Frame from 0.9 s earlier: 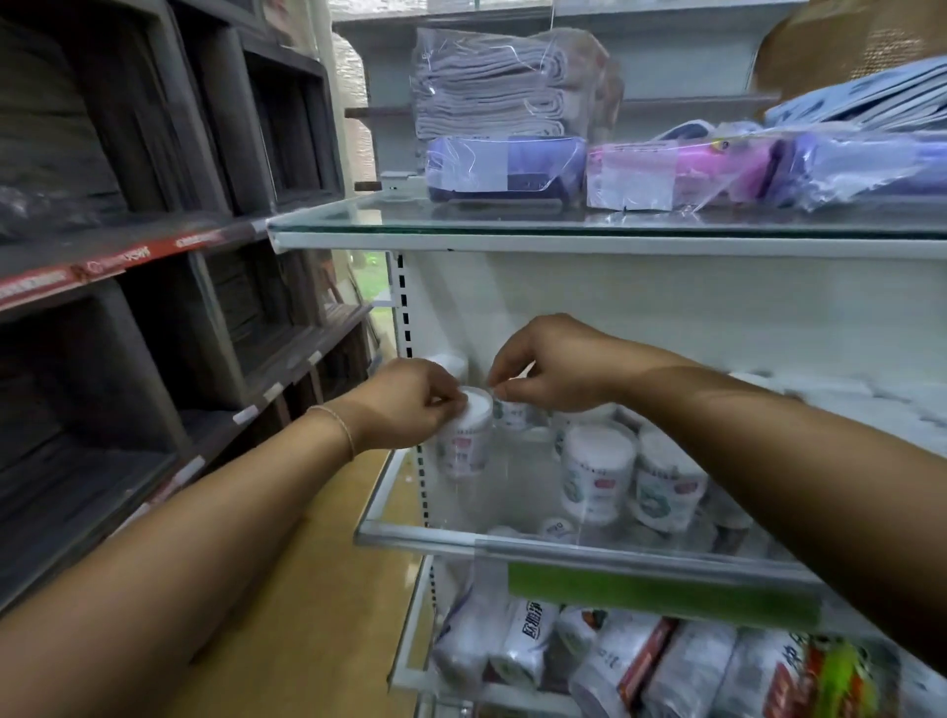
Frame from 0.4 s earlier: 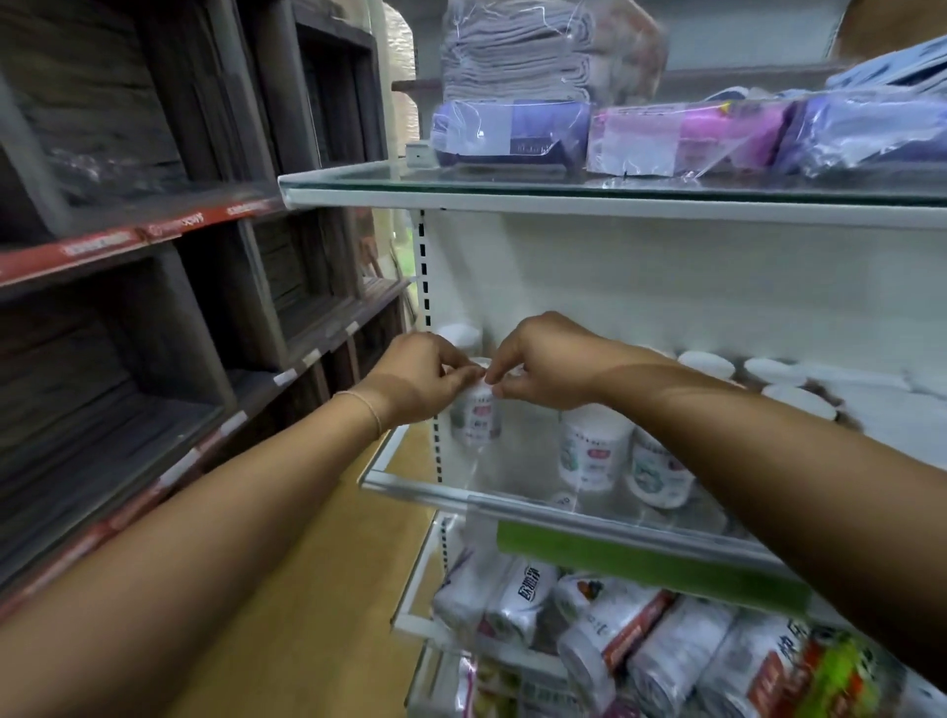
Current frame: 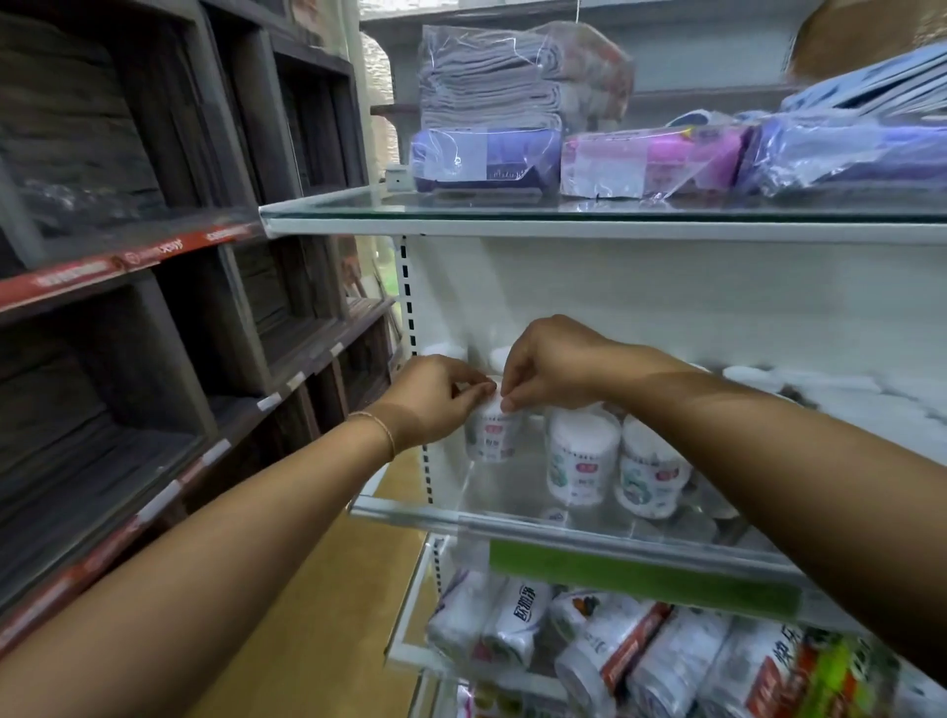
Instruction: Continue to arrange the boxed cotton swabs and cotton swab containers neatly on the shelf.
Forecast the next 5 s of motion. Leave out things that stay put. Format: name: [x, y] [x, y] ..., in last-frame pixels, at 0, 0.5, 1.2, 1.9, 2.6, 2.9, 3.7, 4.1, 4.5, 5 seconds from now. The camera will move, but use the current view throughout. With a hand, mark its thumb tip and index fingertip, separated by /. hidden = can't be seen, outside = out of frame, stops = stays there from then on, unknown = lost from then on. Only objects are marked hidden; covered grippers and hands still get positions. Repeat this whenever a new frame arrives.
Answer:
small round white cotton swab container: [494, 423] [495, 411] [494, 409] [497, 406] [495, 403] stops
small round white cotton swab container: [444, 354] [444, 354] [444, 354] [444, 354] [452, 375] [453, 376] [440, 403] [442, 405] [443, 409] [460, 434]
left hand: [491, 386]/[490, 383] [496, 376]/[502, 374] [501, 373]/[506, 381] [497, 367]/[505, 363] [449, 354]/[447, 351] [443, 356]/[448, 351] [427, 368]/[435, 359] [425, 370]/[432, 371] [426, 375]/[425, 381] [445, 400]/[444, 401]
right hand: [501, 405]/[502, 397] [509, 394]/[510, 388] [515, 393]/[514, 385] [515, 380]/[509, 375] [509, 384]/[510, 384] [508, 370]/[508, 369] [440, 373]/[437, 363] [437, 378]/[437, 375] [437, 383]/[438, 381] [454, 410]/[456, 406]

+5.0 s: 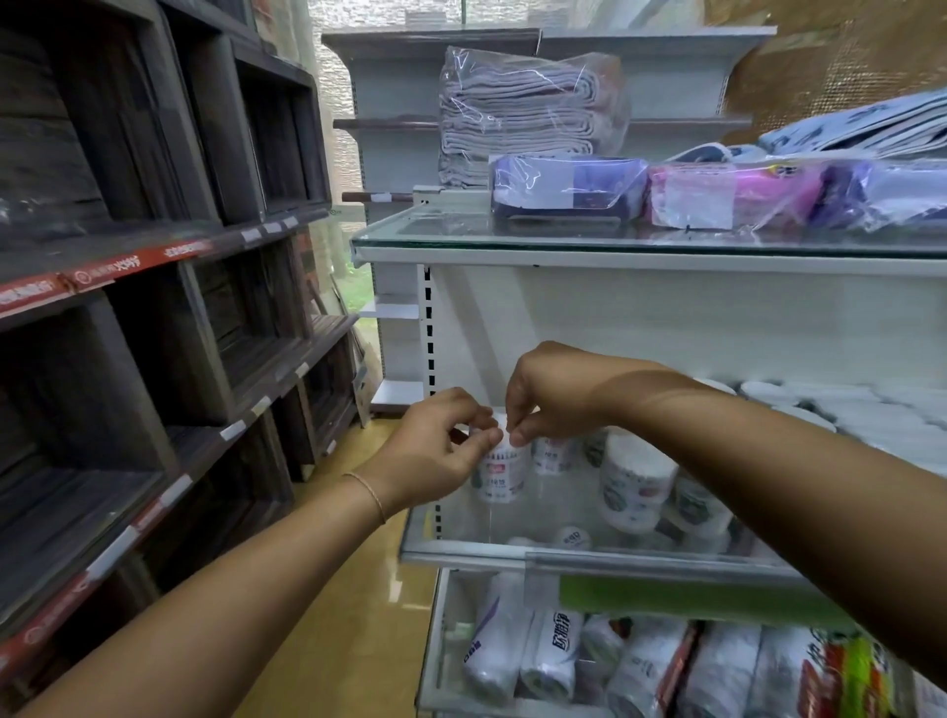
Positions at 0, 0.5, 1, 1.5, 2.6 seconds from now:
small round white cotton swab container: [502, 462] [544, 487] [554, 492] [572, 493] [577, 477]
left hand: [495, 428]/[491, 429] [537, 449]/[528, 453] [539, 450]/[533, 453] [564, 450]/[564, 442] [569, 447]/[567, 427]
right hand: [508, 438]/[507, 434] [553, 456]/[547, 451] [560, 458]/[556, 455] [572, 459]/[569, 450] [655, 483]/[627, 446]

